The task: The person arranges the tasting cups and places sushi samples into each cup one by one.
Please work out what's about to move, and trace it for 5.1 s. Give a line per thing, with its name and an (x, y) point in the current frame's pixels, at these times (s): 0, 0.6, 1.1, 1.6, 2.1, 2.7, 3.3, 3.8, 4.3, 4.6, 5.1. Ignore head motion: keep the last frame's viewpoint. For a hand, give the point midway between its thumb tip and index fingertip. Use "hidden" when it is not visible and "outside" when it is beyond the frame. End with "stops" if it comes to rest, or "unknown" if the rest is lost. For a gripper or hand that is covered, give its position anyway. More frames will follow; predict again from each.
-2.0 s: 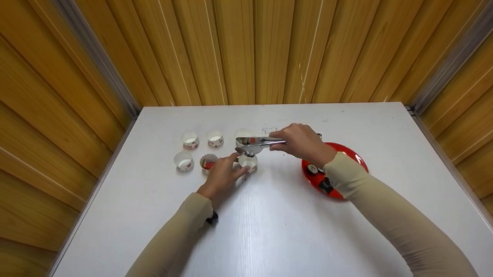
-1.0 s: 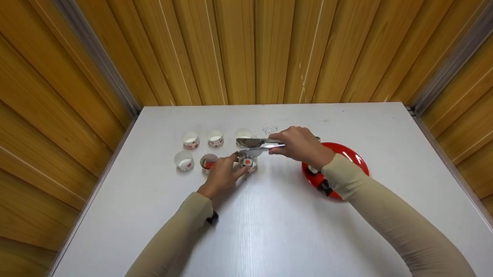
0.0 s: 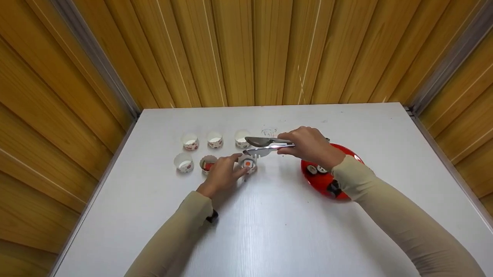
metal serving tongs: (273, 144) (293, 144) (308, 148) (318, 151) (326, 157) (332, 162) stops
left hand: (250, 164) (250, 162) (244, 153) (220, 141) (204, 137) (194, 137) (192, 140) stops
right hand: (282, 152) (302, 152) (316, 155) (326, 157) (334, 163) (341, 170) stops

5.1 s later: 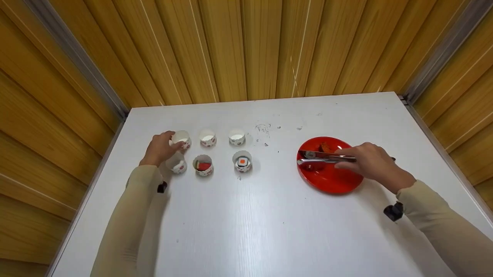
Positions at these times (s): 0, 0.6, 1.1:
metal serving tongs: (330, 158) (329, 154) (317, 140)
small seaweed-wrapped sushi roll: (307, 165) (305, 160) (292, 149)
right hand: (340, 165) (339, 160) (325, 147)

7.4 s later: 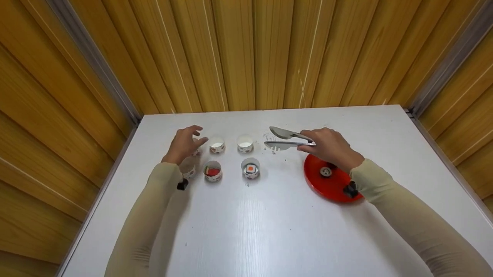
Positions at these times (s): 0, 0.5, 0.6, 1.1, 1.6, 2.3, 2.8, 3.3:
metal serving tongs: (297, 139) (313, 148) (316, 150) (328, 156) (335, 162) (345, 168) (349, 169) (350, 169)
left hand: (209, 137) (216, 140) (217, 141) (217, 144) stops
right hand: (303, 148) (321, 156) (323, 157) (335, 163) (342, 170) (354, 176) (357, 177) (360, 177)

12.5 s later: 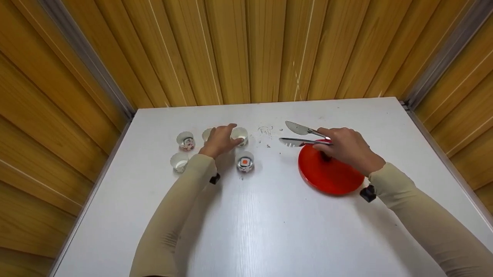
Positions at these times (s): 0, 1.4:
metal serving tongs: (312, 138) (342, 146)
right hand: (320, 145) (352, 155)

